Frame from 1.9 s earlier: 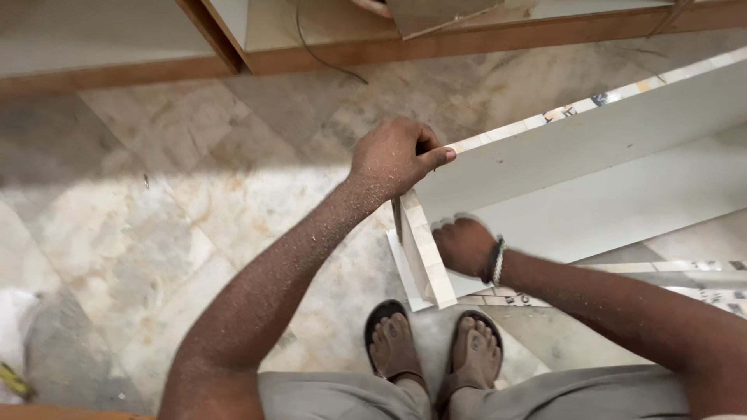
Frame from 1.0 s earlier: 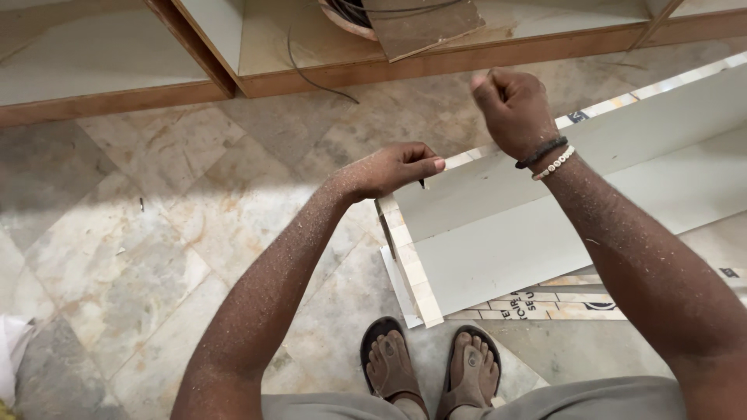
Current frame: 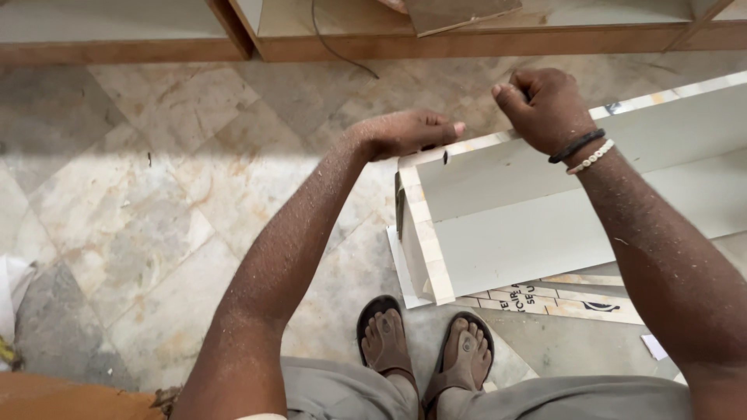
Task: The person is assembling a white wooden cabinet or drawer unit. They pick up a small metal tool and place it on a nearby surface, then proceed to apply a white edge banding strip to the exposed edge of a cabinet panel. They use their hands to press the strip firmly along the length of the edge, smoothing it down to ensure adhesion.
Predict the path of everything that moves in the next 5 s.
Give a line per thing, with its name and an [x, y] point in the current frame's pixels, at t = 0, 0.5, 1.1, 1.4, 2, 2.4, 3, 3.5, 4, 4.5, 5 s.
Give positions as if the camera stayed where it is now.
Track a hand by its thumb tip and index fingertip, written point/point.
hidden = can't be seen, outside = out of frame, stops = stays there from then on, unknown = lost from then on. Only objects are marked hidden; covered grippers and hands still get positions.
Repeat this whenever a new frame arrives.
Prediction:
long white wooden drawer box: [624, 187] [612, 182] [611, 173] [622, 174] [621, 170] [619, 168] [628, 172] [592, 183] [606, 186] [645, 186] [635, 183]
crumpled wad of masking tape: [500, 90] [509, 85] [483, 148] [482, 151] [466, 169] [487, 178] [515, 189] [520, 145] [526, 94] [523, 90] [518, 90]
left hand: [463, 135]/[446, 155] [446, 124]/[433, 135] [466, 154]/[452, 141] [462, 132]/[453, 120] [466, 146]/[452, 151] [493, 154]/[469, 152] [493, 144]/[473, 135] [506, 138]/[474, 155] [517, 137]/[480, 156] [512, 132]/[480, 137] [507, 133]/[482, 134]
right hand: [498, 87]/[522, 109] [492, 96]/[523, 97] [472, 153]/[480, 142] [470, 154]/[472, 150] [469, 178]/[464, 172] [453, 193]/[453, 189] [504, 198]/[508, 192] [535, 84]/[540, 94] [502, 91]/[506, 92] stops

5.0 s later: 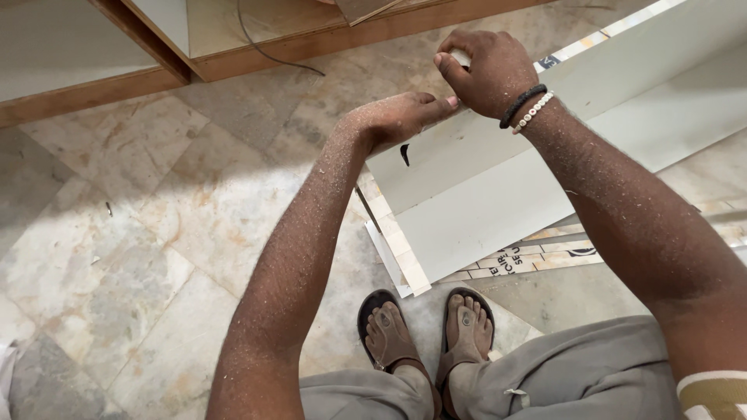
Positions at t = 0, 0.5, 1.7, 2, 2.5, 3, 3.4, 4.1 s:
long white wooden drawer box: [589, 128] [588, 125] [590, 118] [592, 118] [589, 117] [589, 113] [580, 127] [553, 141]
crumpled wad of masking tape: [460, 57] [462, 58] [458, 98] [460, 93] [461, 121] [537, 35] [537, 44] [443, 228]
left hand: [457, 103]/[435, 108] [444, 102]/[433, 123] [441, 81]/[426, 81] [434, 129]/[425, 112] [432, 127]/[427, 123] [428, 120]/[422, 113] [389, 143]/[375, 132] [379, 158]/[374, 147]
right hand: [441, 58]/[447, 58] [442, 58]/[449, 61] [439, 105]/[446, 103] [444, 98]/[452, 98] [445, 126]/[443, 120] [523, 26]/[529, 39] [518, 41]/[504, 41] [447, 243]/[403, 211]

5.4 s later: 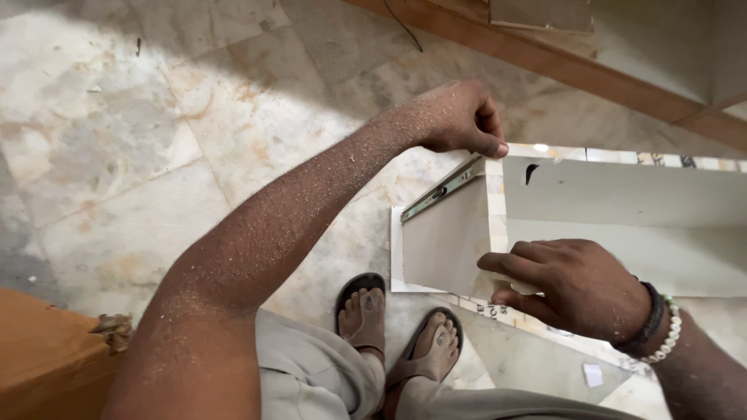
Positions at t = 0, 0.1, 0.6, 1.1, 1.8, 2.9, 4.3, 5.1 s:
long white wooden drawer box: [654, 228] [651, 229] [641, 220] [640, 225] [645, 230] [690, 264] [593, 219] [572, 211]
crumpled wad of masking tape: [504, 281] [499, 276] [525, 227] [525, 228] [526, 226] [697, 136] [701, 117] [672, 127]
left hand: [503, 157]/[487, 146] [500, 157]/[487, 147] [482, 189]/[495, 147] [487, 179]/[495, 149] [496, 169]/[494, 153] [489, 280]/[479, 265] [510, 125]/[471, 104] [504, 117]/[442, 127]
right hand: [491, 304]/[479, 265] [487, 297]/[479, 253] [493, 246]/[509, 224] [495, 243]/[510, 226] [497, 243]/[500, 220] [702, 114]/[682, 132] [691, 109]/[693, 121] [671, 120]/[661, 148]

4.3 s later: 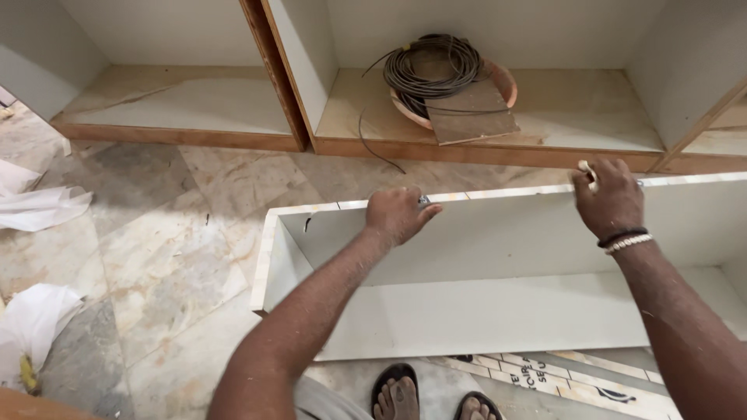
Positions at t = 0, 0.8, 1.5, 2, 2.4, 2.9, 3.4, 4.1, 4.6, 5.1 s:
long white wooden drawer box: [537, 268] [516, 266] [512, 266] [504, 274] [501, 275] [505, 275] [489, 261] [489, 261] [497, 263] [498, 266]
crumpled wad of masking tape: [587, 173] [569, 185] [570, 186] [577, 185] [582, 184] [579, 181] [418, 199] [427, 208] [419, 234] [486, 294]
left hand: [440, 214]/[412, 207] [430, 210]/[395, 226] [429, 204]/[396, 221] [405, 207]/[396, 215] [403, 206]/[394, 212] [410, 194]/[400, 197] [406, 199]/[397, 197] [400, 212]/[393, 211] [400, 210]/[391, 208] [398, 193]/[389, 208]
right hand: [573, 170]/[587, 176] [563, 181]/[573, 201] [564, 185]/[579, 210] [574, 189]/[588, 214] [579, 190]/[585, 212] [570, 184]/[573, 205] [405, 210]/[413, 202] [417, 210]/[411, 204] [430, 241]/[419, 237] [475, 288]/[477, 294]

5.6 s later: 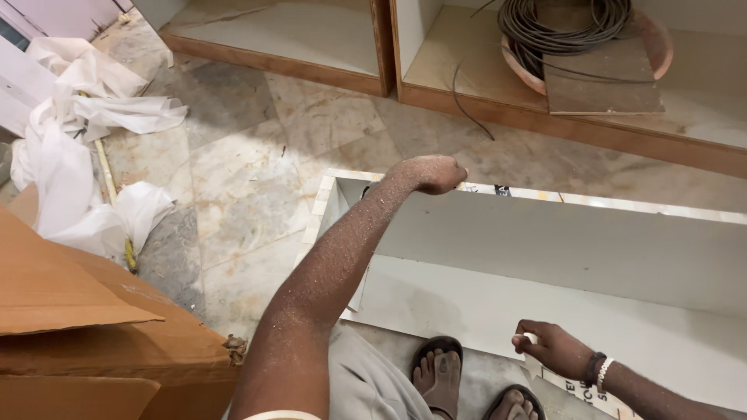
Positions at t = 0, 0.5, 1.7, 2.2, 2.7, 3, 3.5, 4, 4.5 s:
long white wooden drawer box: [554, 268] [581, 283] [686, 311] stops
crumpled wad of masking tape: [526, 343] [538, 342] [451, 173] [454, 189] [448, 194] [444, 198] [535, 232] [660, 280] [665, 267]
left hand: [462, 170]/[451, 184] [454, 180]/[442, 183] [400, 188]/[394, 188] unknown
right hand: [512, 338]/[521, 349] [520, 334]/[530, 343] [443, 179]/[446, 185] [445, 201]/[439, 180] [431, 195]/[425, 174] [441, 207]/[436, 184] [445, 258]/[438, 236] [640, 265]/[642, 260] [694, 330]/[665, 249]

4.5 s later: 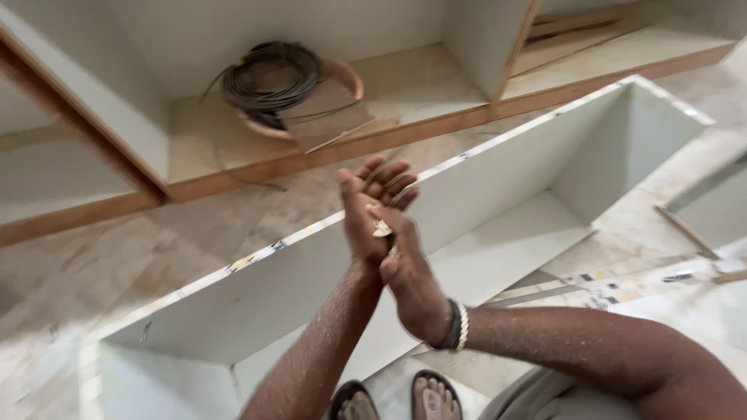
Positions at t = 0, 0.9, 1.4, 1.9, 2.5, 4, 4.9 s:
crumpled wad of masking tape: [383, 230] hidden hidden hidden hidden hidden [414, 255]
left hand: [340, 184]/[379, 165] [365, 256]/[396, 211] [312, 236]/[375, 185] [345, 231]/[376, 191] [346, 226]/[374, 200] [326, 242]/[394, 260] [410, 252]/[409, 229]
right hand: [396, 265]/[372, 219] [403, 261]/[368, 193] [391, 313]/[351, 231] [405, 329]/[361, 231] [354, 293]/[336, 247] [370, 284]/[341, 267] [431, 172]/[394, 175]

